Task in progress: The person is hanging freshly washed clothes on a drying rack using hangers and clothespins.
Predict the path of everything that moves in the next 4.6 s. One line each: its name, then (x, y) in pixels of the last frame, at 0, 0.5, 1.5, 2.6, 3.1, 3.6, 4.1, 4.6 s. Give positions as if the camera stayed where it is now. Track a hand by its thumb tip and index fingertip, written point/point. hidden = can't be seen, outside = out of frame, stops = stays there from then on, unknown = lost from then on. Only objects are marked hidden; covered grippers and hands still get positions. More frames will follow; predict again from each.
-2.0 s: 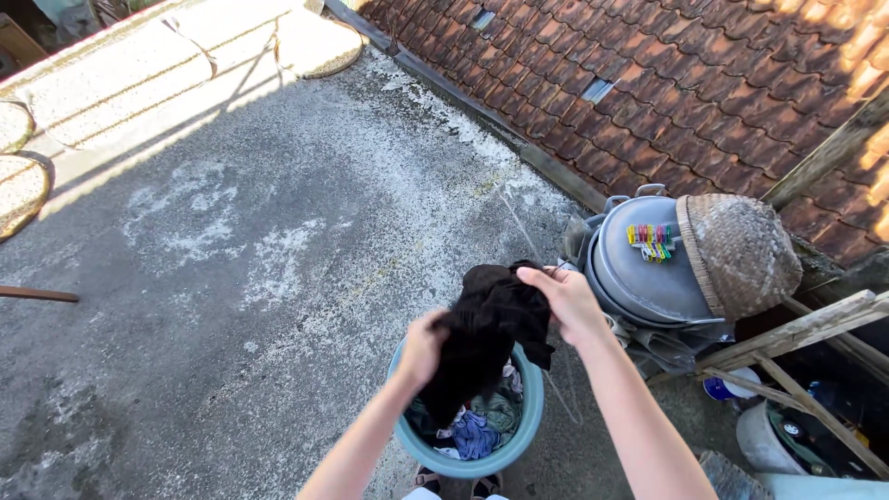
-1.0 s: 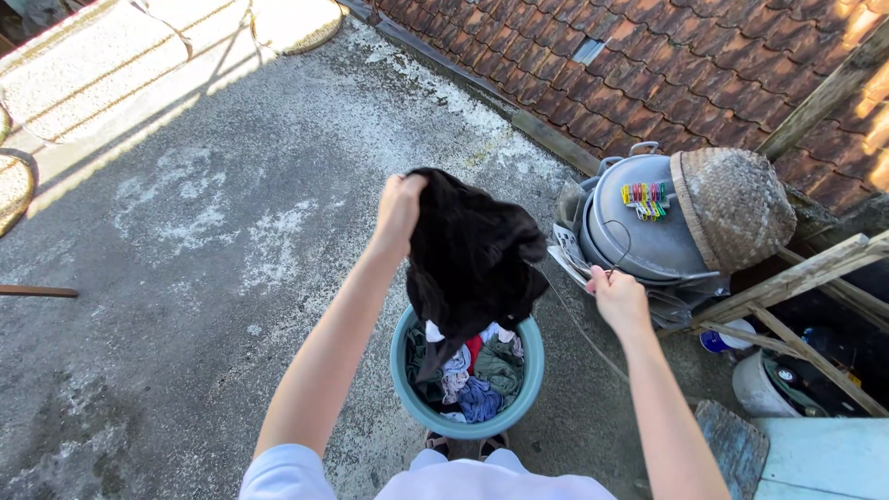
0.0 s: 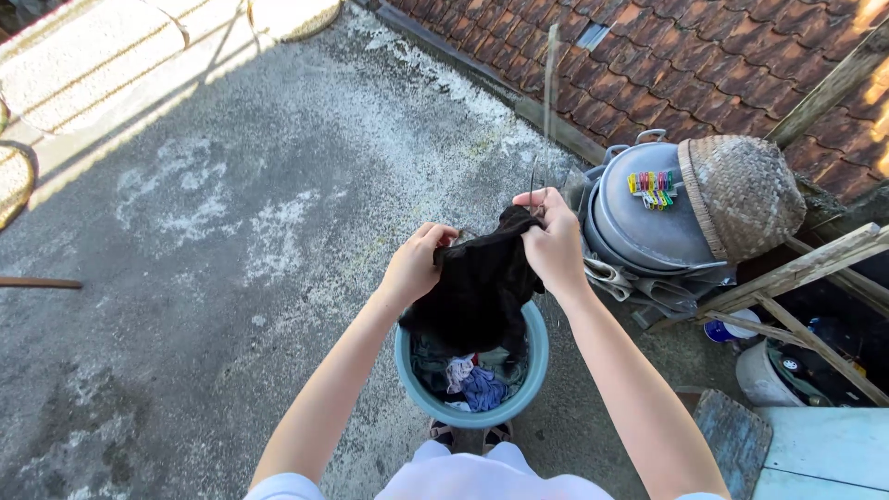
black shorts: (472, 289) (486, 300) (458, 292) (455, 301) (453, 265) (470, 319) (478, 277) (463, 326)
wire hanger: (545, 187) (595, 213) (570, 285) (572, 303) (558, 286) (532, 294) (542, 288) (540, 285)
left hand: (449, 262)/(457, 238) (404, 268)/(417, 273) (430, 202)/(435, 210) (481, 310)/(448, 246) (431, 249)/(429, 231) (471, 262)/(483, 251) (495, 264)/(493, 221) (476, 287)/(474, 240)
right hand: (521, 217)/(521, 206) (594, 232)/(579, 216) (604, 295)/(593, 284) (547, 274)/(536, 277) (554, 261)/(541, 261) (520, 276)/(513, 274) (535, 271)/(525, 268) (527, 267)/(520, 266)

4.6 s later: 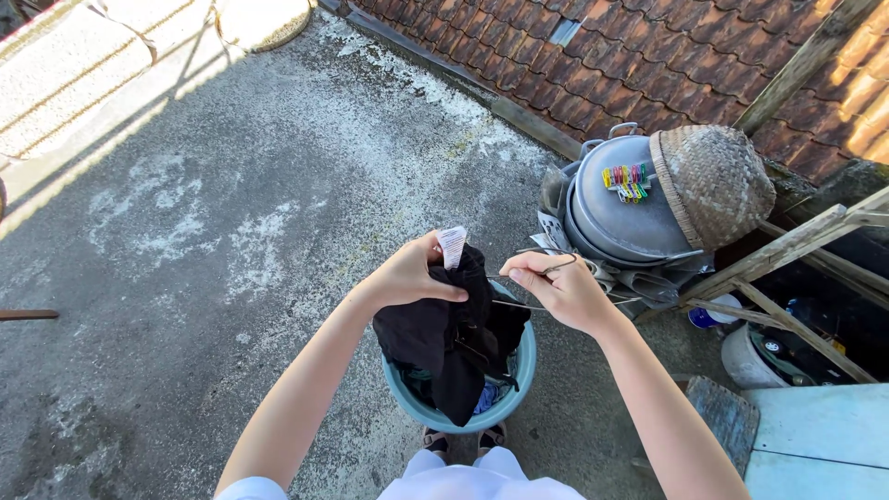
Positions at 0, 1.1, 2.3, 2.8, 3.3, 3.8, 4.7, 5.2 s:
black shorts: (451, 333) (453, 339) (415, 334) (446, 319) (467, 301) (460, 319) (465, 266) (437, 356)
wire hanger: (528, 289) (531, 299) (469, 268) (431, 292) (439, 270) (462, 277) (467, 236) (472, 281)
left hand: (463, 293)/(460, 245) (461, 301)/(457, 284) (378, 296)/(369, 293) (344, 313)/(338, 312) (357, 285)/(341, 283) (393, 296)/(374, 295) (410, 280)/(415, 286) (438, 312)/(450, 261)
right hand: (514, 271)/(507, 270) (514, 276)/(505, 274) (475, 302)/(476, 308) (563, 256)/(554, 256) (598, 256)/(605, 256) (559, 255)/(574, 274) (482, 309)/(494, 298) (471, 305)/(473, 286)

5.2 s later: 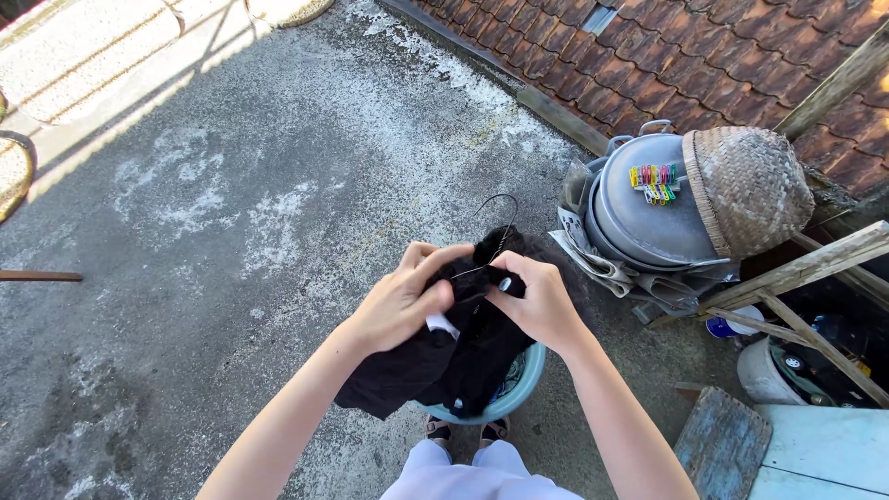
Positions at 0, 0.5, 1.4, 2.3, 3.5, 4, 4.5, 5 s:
black shorts: (447, 340) (457, 307) (460, 310) (460, 318) (468, 319) (469, 315) (462, 312) (433, 322)
wire hanger: (486, 267) (484, 257) (499, 263) (502, 264) (506, 269) (508, 267) (502, 260) (464, 261)
left hand: (451, 296)/(465, 245) (439, 276)/(451, 270) (463, 312)/(468, 300) (469, 277)/(457, 271) (469, 306)/(460, 287) (465, 302)/(462, 283) (457, 300)/(469, 282) (413, 294)/(397, 289)
right hand: (483, 291)/(486, 271) (502, 315)/(500, 289) (489, 302)/(484, 290) (484, 306)/(481, 290) (476, 310)/(486, 294) (474, 308)/(489, 297) (484, 282)/(490, 277) (462, 261)/(466, 227)

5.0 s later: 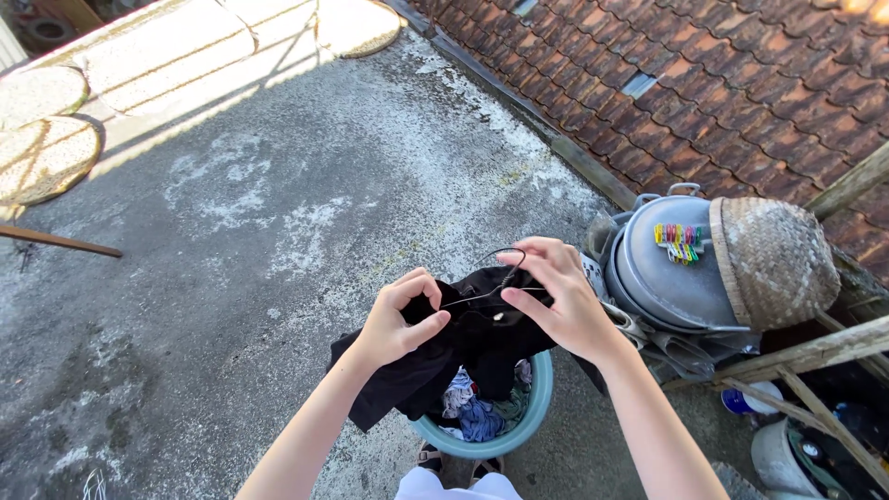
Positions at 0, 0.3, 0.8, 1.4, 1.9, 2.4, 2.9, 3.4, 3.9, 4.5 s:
black shorts: (461, 344) (440, 337) (378, 294) (170, 241) (21, 181) outside outside outside outside outside
wire hanger: (497, 289) (452, 281) (314, 190) (28, 144) outside outside outside outside hidden hidden
left hand: (444, 315)/(428, 309) (403, 307)/(386, 287) (229, 316)/(183, 275) (13, 189)/(11, 180) outside outside outside outside unknown
right hand: (497, 289)/(505, 256) (452, 285)/(477, 285) (300, 188)/(333, 196) (11, 154)/(76, 144) outside outside outside outside outside unknown

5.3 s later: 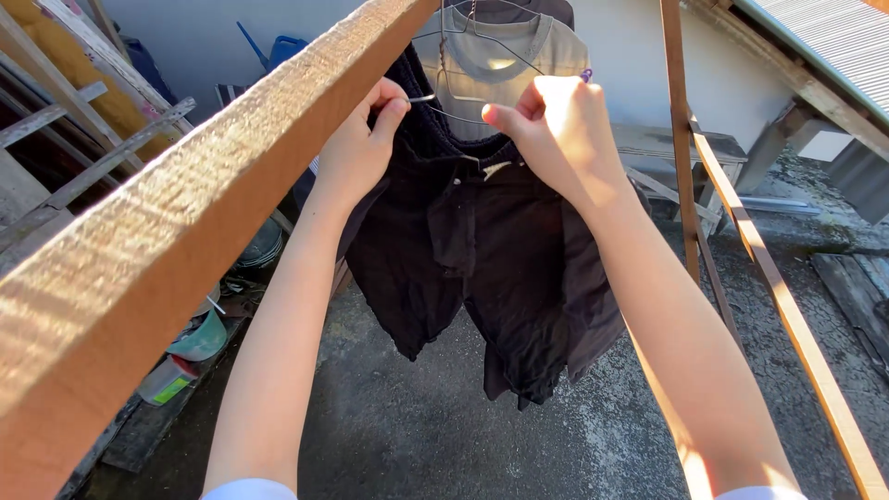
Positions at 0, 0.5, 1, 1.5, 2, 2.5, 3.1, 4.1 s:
black shorts: (475, 250) (465, 281) (424, 320) stops
left hand: (403, 101)/(403, 104) (396, 128)/(393, 118) (285, 404)/(241, 340) outside unknown
right hand: (489, 115)/(526, 127) (483, 134)/(516, 141) (373, 338)/(378, 316) outside unknown

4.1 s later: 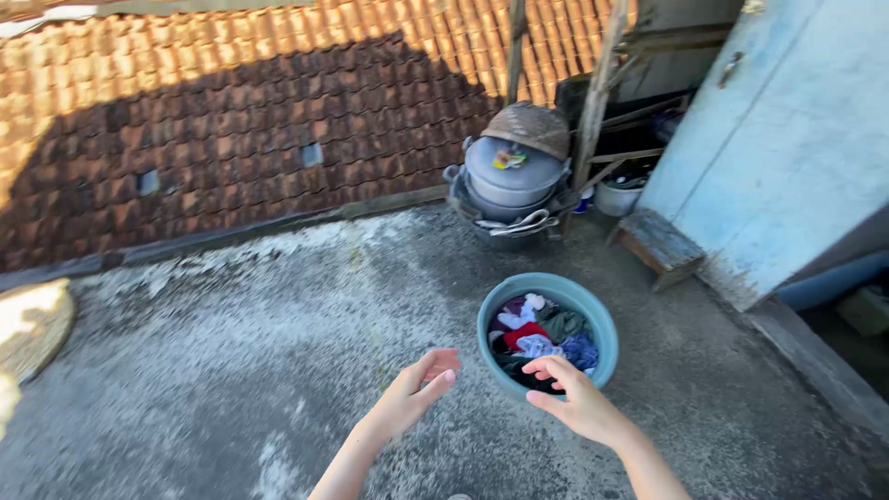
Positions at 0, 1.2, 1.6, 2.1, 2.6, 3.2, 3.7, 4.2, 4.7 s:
left hand: (452, 373)/(457, 355) (597, 213)/(583, 182) (596, 210)/(569, 186) (581, 235)/(535, 221) (637, 351)/(580, 378) outside outside outside outside
right hand: (527, 395)/(526, 373) (670, 223)/(661, 205) (656, 208)/(640, 195) (613, 215)/(586, 208) (613, 297)/(579, 306) outside outside outside outside

